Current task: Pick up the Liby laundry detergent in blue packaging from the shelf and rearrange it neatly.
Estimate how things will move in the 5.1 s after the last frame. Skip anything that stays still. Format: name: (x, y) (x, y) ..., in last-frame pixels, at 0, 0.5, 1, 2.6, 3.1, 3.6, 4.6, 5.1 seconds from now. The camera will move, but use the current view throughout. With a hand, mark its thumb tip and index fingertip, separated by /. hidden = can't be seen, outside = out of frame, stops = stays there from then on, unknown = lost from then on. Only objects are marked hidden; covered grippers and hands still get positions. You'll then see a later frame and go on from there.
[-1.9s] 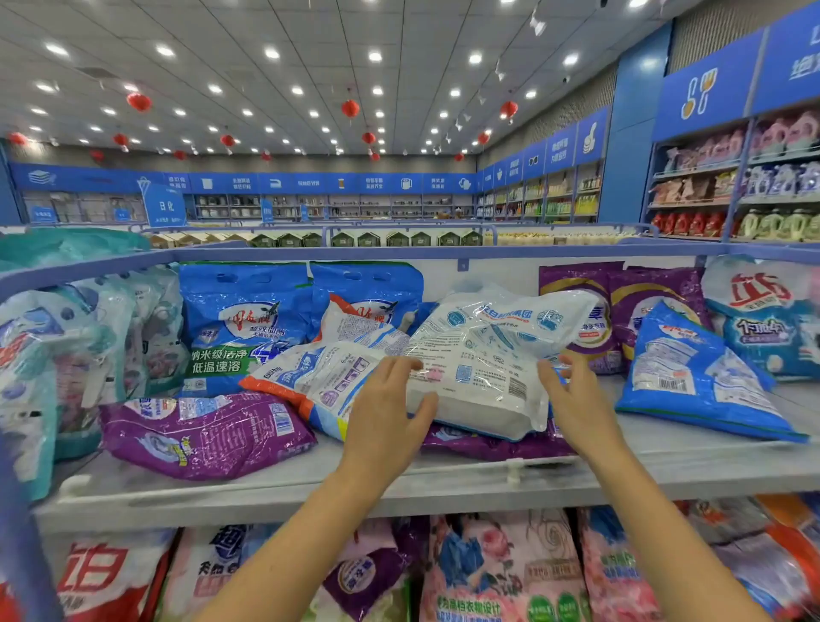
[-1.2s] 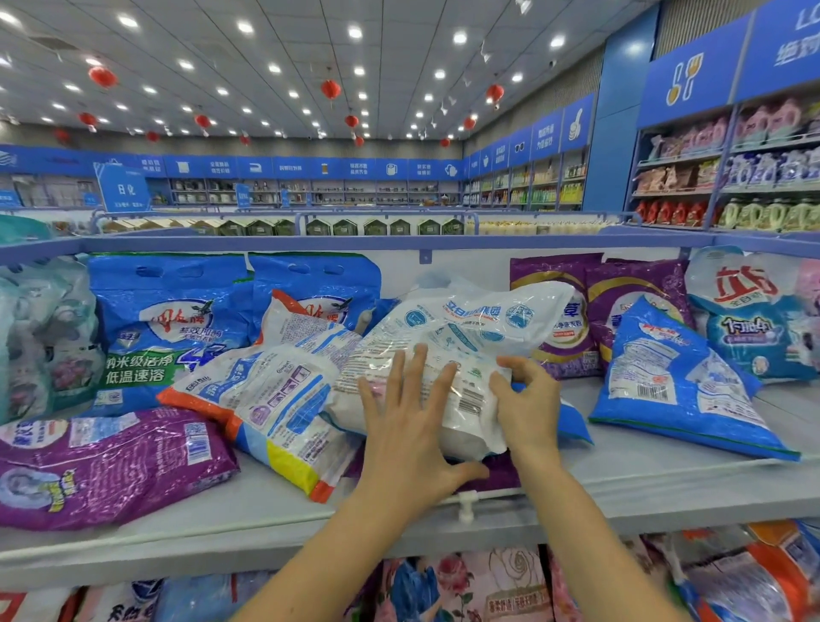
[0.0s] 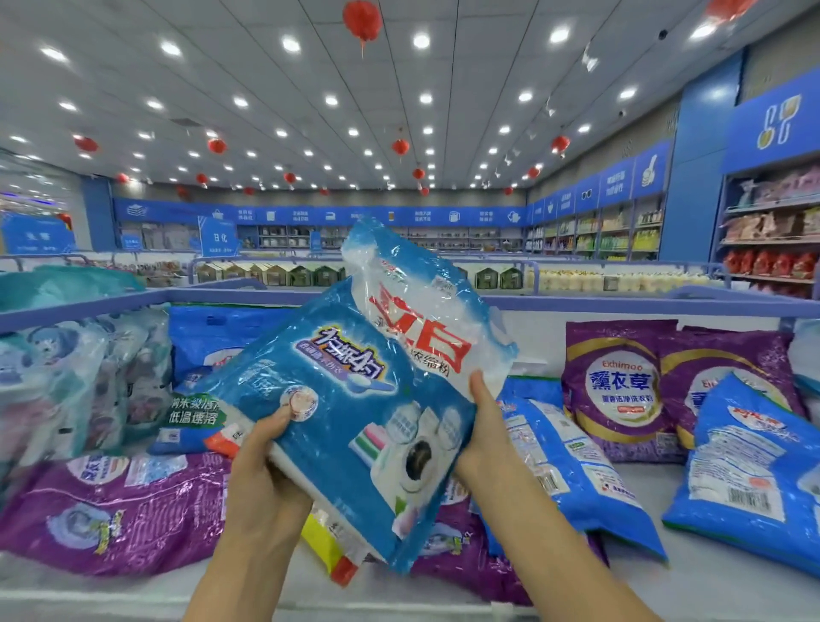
blue and white Liby detergent bag: (369, 391) (418, 382) (417, 390) (413, 397) outside hidden outside outside
left hand: (291, 404)/(298, 387) (338, 381)/(337, 382) (342, 375)/(347, 396) (347, 427)/(354, 429) (660, 504)/(672, 515) outside outside outside
right hand: (470, 363)/(430, 365) (503, 336)/(483, 341) (533, 318)/(516, 321) (569, 285)/(513, 292) outside unknown

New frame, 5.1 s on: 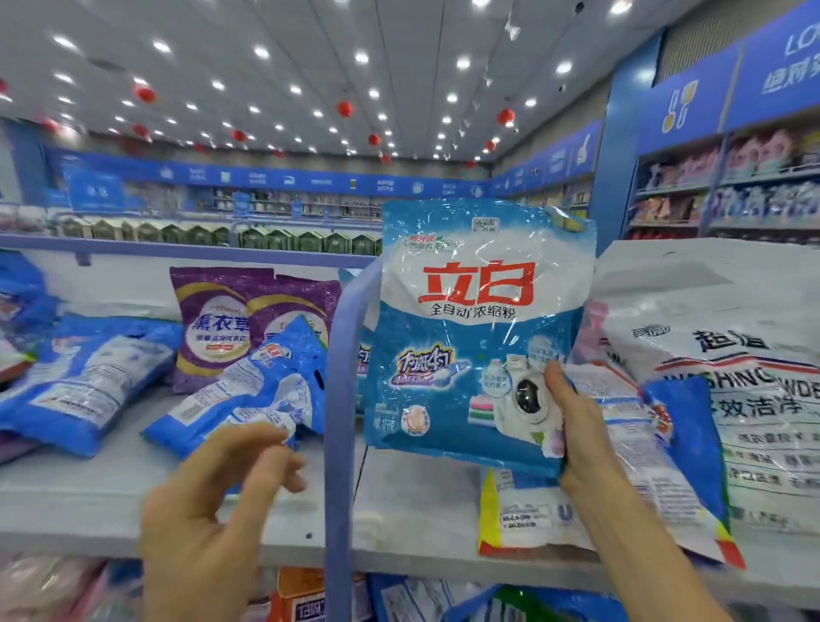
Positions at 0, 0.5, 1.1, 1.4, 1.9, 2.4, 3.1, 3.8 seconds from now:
blue and white Liby detergent bag: (477, 336) (435, 350) (408, 377) (416, 370) (416, 372) (408, 374) (410, 372) (389, 362)
left hand: (283, 444)/(299, 430) (361, 382)/(362, 386) (356, 425)/(343, 379) (363, 400)/(352, 374) (378, 293)/(373, 308) (327, 295)/(331, 311) (349, 274)/(353, 276) (365, 440)/(364, 361)
right hand: (541, 361)/(513, 369) (477, 371)/(464, 380) (448, 361)/(451, 356) (463, 343)/(472, 336) (460, 275)/(457, 287) (484, 279)/(476, 285) (485, 276)/(480, 279) (390, 398)/(421, 349)

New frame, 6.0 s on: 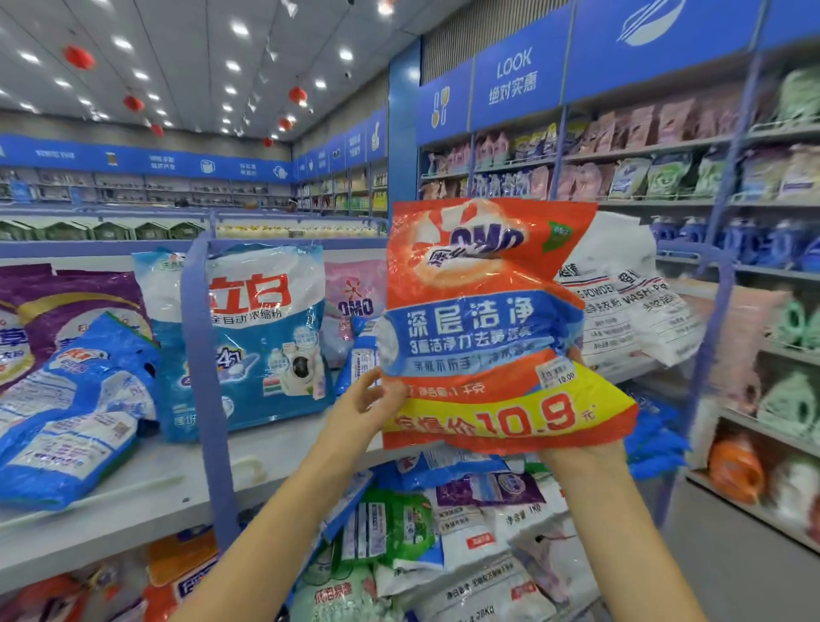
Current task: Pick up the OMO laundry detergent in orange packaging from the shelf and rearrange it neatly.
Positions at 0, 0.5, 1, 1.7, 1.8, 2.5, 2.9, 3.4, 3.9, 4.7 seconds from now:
orange OMO detergent bag: (493, 327) (314, 330) outside outside outside outside outside outside outside outside

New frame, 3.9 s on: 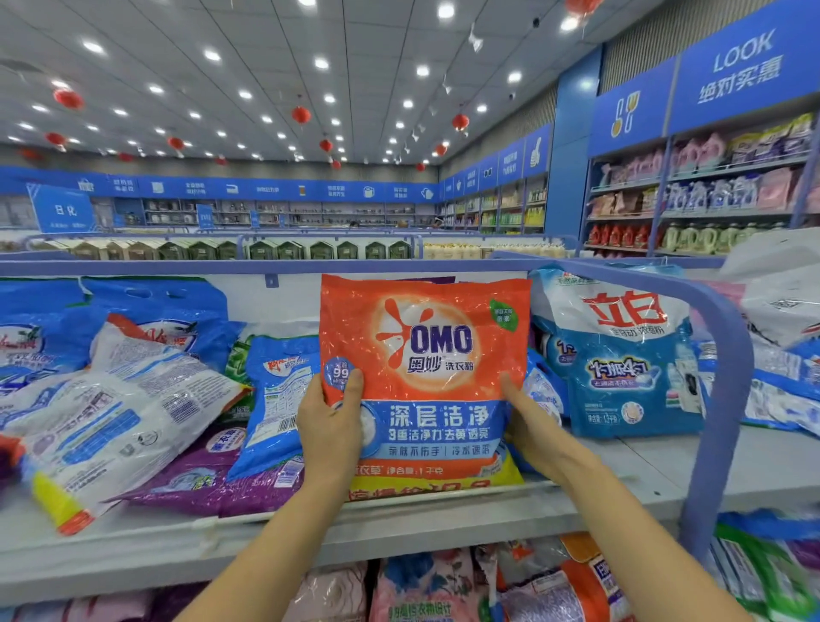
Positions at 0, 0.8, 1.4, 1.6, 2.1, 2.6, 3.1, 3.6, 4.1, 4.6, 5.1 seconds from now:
orange OMO detergent bag: (423, 387) (243, 336) hidden hidden hidden hidden hidden hidden hidden hidden hidden
left hand: (359, 364)/(358, 373) (33, 333)/(21, 341) unknown
right hand: (484, 374)/(466, 380) (327, 425)/(322, 363) unknown

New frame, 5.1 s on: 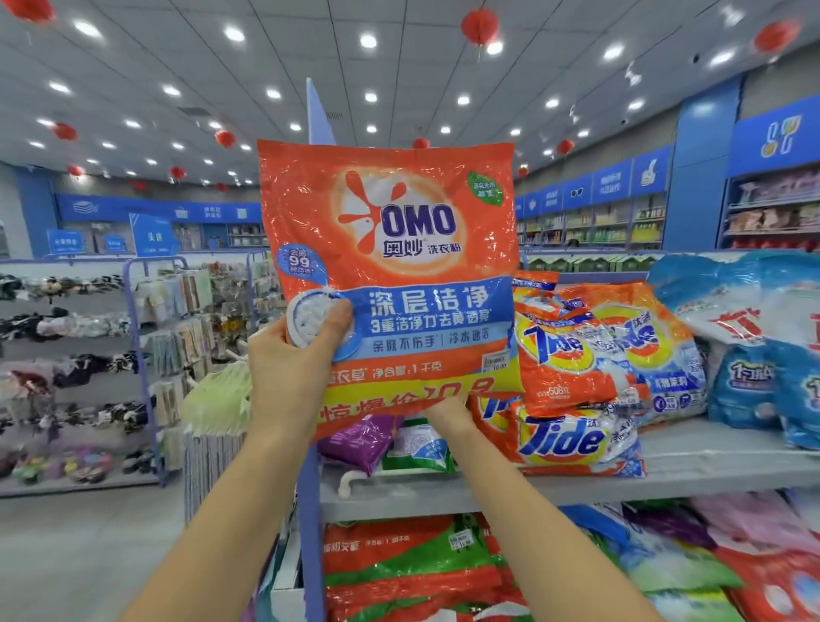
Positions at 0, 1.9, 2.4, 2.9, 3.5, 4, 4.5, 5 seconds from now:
orange OMO detergent bag: (395, 285) (387, 315) (377, 343) (411, 342) (408, 352) (394, 377) (400, 367) (400, 367)
purple lavender detergent bag: (359, 442) outside (688, 391) stops
left hand: (347, 299)/(345, 314) (377, 326)/(363, 333) (366, 361)/(348, 361) (373, 344)/(367, 363) (346, 356)/(353, 362) (331, 364)/(339, 376) (351, 360)/(346, 382) (338, 364)/(349, 378)
right hand: (411, 408)/(430, 407) outside (687, 374)/(703, 359) (534, 334)/(539, 303) (455, 347)/(471, 343) (437, 369)/(435, 378) (454, 356)/(453, 351) (392, 387)/(401, 350)

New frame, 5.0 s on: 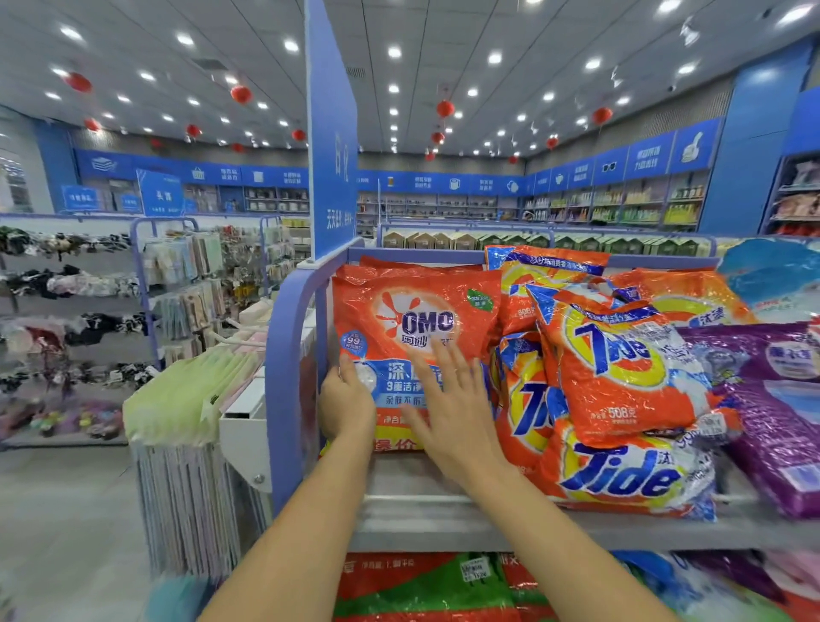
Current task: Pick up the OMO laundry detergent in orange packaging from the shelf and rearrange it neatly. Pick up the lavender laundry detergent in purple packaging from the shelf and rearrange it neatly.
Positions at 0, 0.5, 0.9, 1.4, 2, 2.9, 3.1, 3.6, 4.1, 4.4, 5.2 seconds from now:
purple lavender detergent bag: (775, 410) (775, 410) (775, 410) (775, 410) (765, 409) outside outside (810, 361) (787, 389) (778, 386) outside
left hand: (338, 353)/(352, 369) (410, 402)/(387, 353) (419, 415)/(398, 360) (406, 422)/(389, 403) outside/(808, 481) outside outside outside outside/(814, 415) outside/(803, 408) outside
right hand: (402, 389)/(415, 342) (421, 396)/(435, 347) (427, 395)/(440, 352) (613, 475)/(601, 434) (769, 490)/(770, 436) outside outside outside outside outside outside

